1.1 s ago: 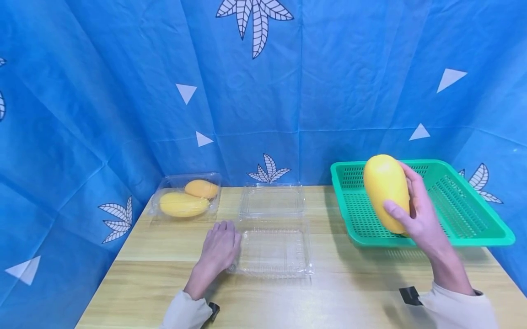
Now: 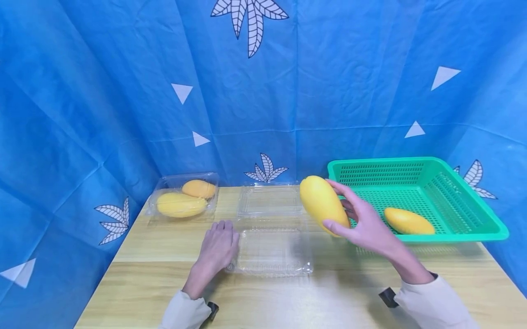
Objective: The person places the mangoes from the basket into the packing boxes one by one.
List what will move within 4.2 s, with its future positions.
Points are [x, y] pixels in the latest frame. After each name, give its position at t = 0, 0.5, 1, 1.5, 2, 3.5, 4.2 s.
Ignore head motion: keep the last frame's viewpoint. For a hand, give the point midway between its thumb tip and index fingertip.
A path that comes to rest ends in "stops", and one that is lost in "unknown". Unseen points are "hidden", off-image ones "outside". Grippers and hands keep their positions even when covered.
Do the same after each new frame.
large yellow mango: [324, 207] [300, 215] [283, 225] [271, 235] [271, 245] [262, 255] [265, 255]
right hand: [323, 202] [297, 214] [280, 223] [268, 236] [268, 245] [259, 252] [266, 232]

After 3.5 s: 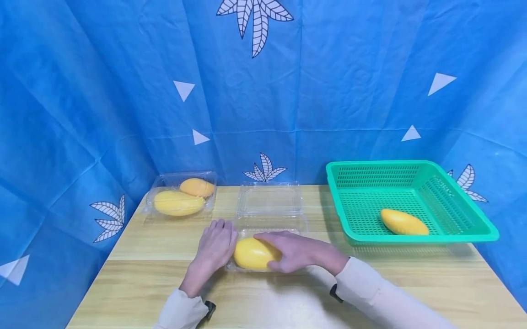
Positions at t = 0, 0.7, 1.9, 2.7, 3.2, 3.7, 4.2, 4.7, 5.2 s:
right hand: [258, 251] [266, 231] [320, 185] [363, 181] [381, 197] [389, 213] [387, 220] [387, 223] [385, 212]

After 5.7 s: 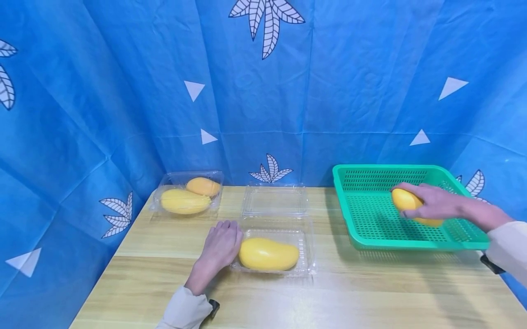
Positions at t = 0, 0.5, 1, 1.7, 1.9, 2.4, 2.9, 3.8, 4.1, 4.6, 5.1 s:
small orange-yellow mango: [416, 207] [412, 196] [408, 194] [395, 198] [392, 198] [386, 196] [377, 196] [361, 196] [352, 199] [335, 206] [315, 213]
right hand: [394, 205] [393, 192] [390, 186] [379, 180] [382, 177] [376, 176] [368, 181] [350, 186] [340, 189] [324, 196] [305, 206]

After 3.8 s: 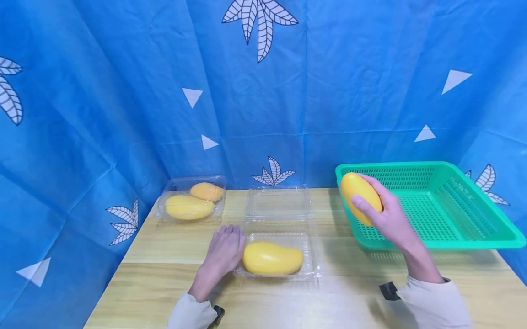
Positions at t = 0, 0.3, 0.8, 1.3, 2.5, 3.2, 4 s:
small orange-yellow mango: [361, 198] [352, 202] [336, 209] [315, 216] [292, 235] [290, 238] [289, 238]
right hand: [352, 187] [342, 190] [325, 198] [307, 208] [285, 234] stops

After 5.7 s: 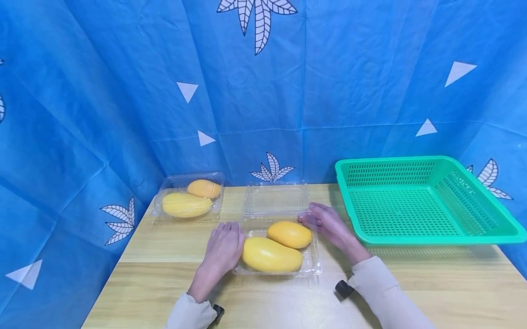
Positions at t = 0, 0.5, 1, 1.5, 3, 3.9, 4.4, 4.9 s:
clear plastic clamshell box: [278, 244] [277, 243] [277, 239] [277, 236] [274, 221] stops
left hand: [236, 236] [236, 237] [236, 235] [236, 233] [236, 218] [230, 223] [232, 235] [232, 241]
right hand: [308, 206] [304, 204] [305, 198] [305, 195] [303, 199] [306, 210] [306, 217] [308, 225]

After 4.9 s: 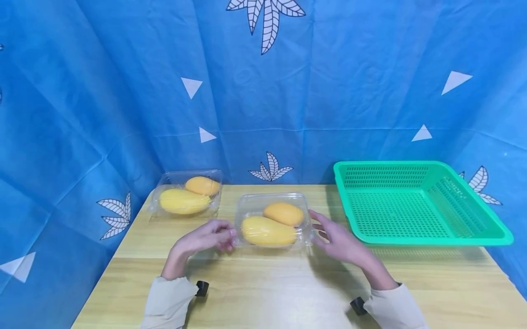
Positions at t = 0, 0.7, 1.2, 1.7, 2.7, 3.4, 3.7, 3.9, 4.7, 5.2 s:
clear plastic clamshell box: [273, 221] [274, 221] [274, 221] [273, 220] [274, 222] [274, 220] [274, 218] [274, 217] [272, 212] [272, 209]
left hand: [232, 238] [231, 228] [232, 229] [231, 230] [231, 231] [232, 229] [232, 228] [232, 226] [232, 221] [232, 219]
right hand: [307, 224] [297, 226] [270, 252] [249, 259] [235, 248] [234, 243] [233, 242] [234, 240] [234, 236] [238, 237]

